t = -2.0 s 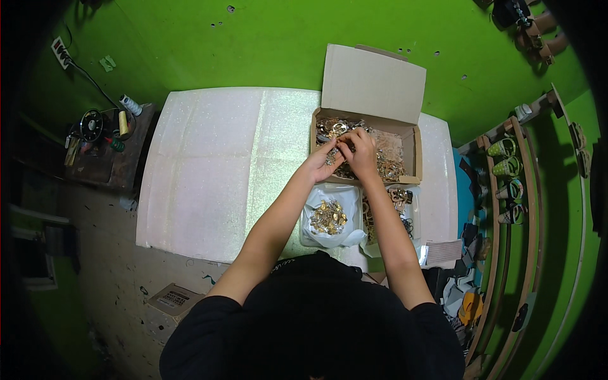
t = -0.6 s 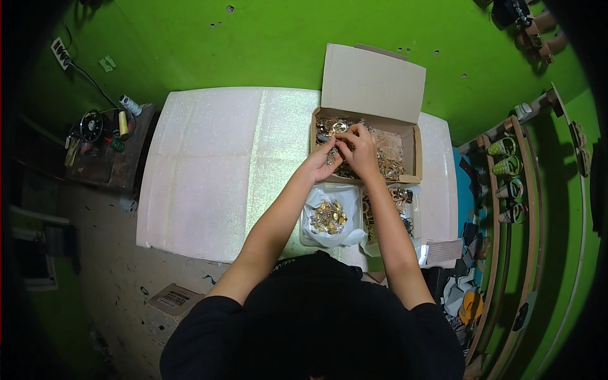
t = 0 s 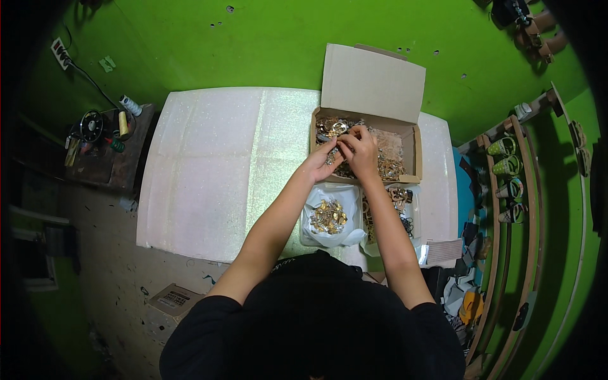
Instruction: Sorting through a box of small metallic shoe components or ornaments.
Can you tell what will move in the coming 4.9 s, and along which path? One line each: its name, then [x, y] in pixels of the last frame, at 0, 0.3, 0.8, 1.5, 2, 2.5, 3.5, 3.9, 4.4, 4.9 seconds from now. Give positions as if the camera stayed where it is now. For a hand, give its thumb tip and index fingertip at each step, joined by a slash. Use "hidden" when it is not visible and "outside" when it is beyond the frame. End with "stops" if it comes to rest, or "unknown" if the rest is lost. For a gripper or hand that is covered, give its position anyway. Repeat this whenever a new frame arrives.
right hand: [342, 143]/[344, 138] [341, 144]/[341, 137] [342, 142]/[345, 138] [343, 142]/[345, 138] [345, 142]/[346, 138] [343, 143]/[347, 139] [343, 187]/[343, 184] [349, 154]/[351, 150] [348, 125]/[341, 136] [334, 147]/[341, 130]

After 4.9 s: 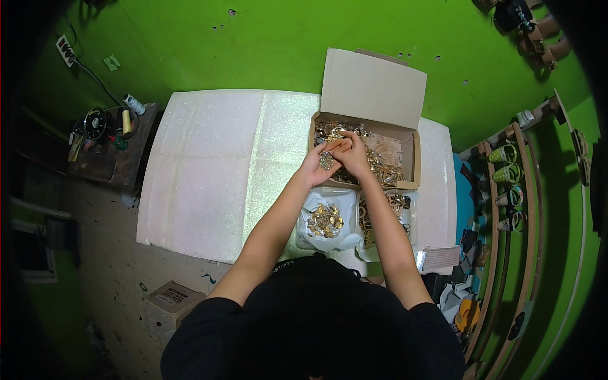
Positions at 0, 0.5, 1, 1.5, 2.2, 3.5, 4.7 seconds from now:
right hand: [333, 151]/[340, 134] [334, 150]/[342, 136] [352, 143]/[347, 134] [354, 137]/[350, 136] [333, 153]/[331, 151] [344, 150]/[344, 149] [341, 194]/[342, 184]

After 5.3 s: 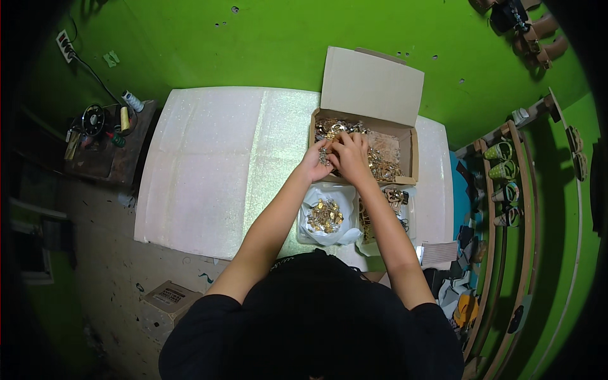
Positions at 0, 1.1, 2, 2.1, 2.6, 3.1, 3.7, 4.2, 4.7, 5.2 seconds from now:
right hand: [331, 156]/[333, 148] [341, 179]/[342, 179] [331, 167]/[334, 160] [331, 165]/[334, 159] [336, 166]/[338, 164] [338, 199]/[342, 194] [333, 163]/[336, 158] [333, 163]/[338, 157] [335, 184]/[335, 183] [337, 161]/[339, 156]

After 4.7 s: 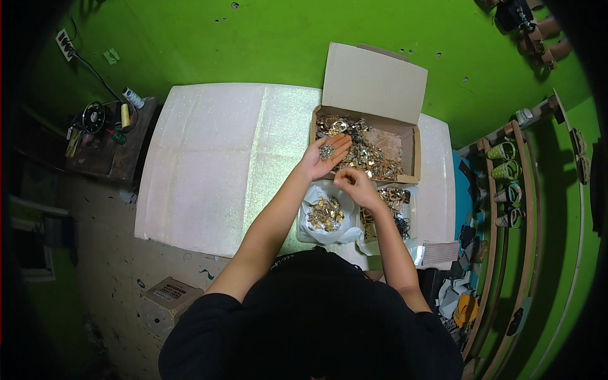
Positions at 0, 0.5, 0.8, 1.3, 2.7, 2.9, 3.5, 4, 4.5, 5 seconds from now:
right hand: [336, 182]/[336, 181] [338, 159]/[340, 154] [337, 159]/[339, 154] [341, 156]/[344, 154] [337, 156]/[344, 148] [336, 155]/[343, 147] [340, 151]/[339, 147] [338, 153]/[353, 142] [339, 156]/[345, 148] [338, 155]/[343, 151]

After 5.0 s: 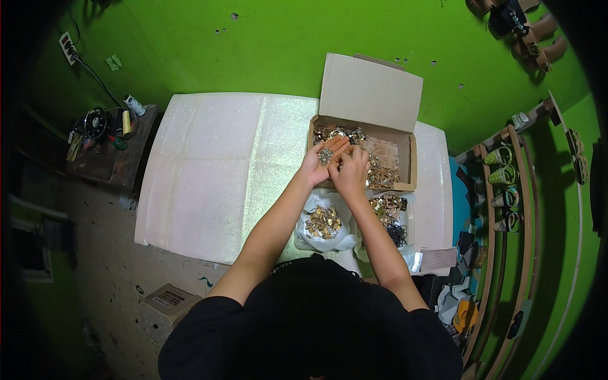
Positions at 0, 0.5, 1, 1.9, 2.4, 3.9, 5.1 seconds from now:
left hand: [323, 140]/[343, 137] [323, 143]/[341, 139] [320, 144]/[336, 146] stops
right hand: [335, 164]/[340, 159] [335, 188]/[337, 187] [328, 156]/[329, 152] [341, 150]/[341, 147] stops

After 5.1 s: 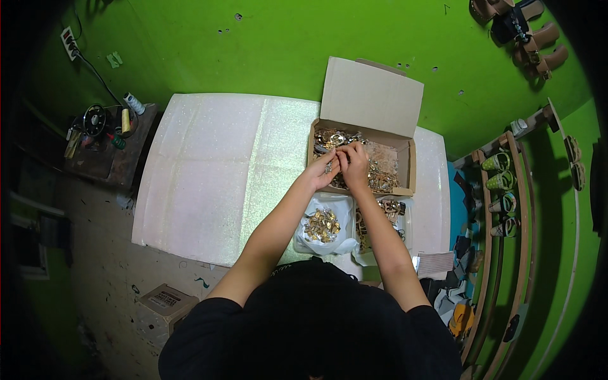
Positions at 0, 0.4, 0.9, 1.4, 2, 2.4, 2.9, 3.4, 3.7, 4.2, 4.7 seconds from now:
left hand: [332, 149]/[338, 150] [330, 147]/[336, 149] [332, 147]/[338, 149] [329, 147]/[335, 149] [327, 145]/[341, 149] [326, 144]/[342, 150] [320, 142]/[336, 151] [317, 146]/[330, 150] stops
right hand: [341, 153]/[341, 150] [337, 156]/[340, 152] [344, 153]/[347, 150] [339, 153]/[341, 149] [347, 175]/[349, 174] [343, 179]/[344, 173] [324, 164]/[323, 156] [324, 166]/[323, 161] [329, 160]/[331, 155] [340, 188]/[340, 187] [342, 184]/[341, 181]

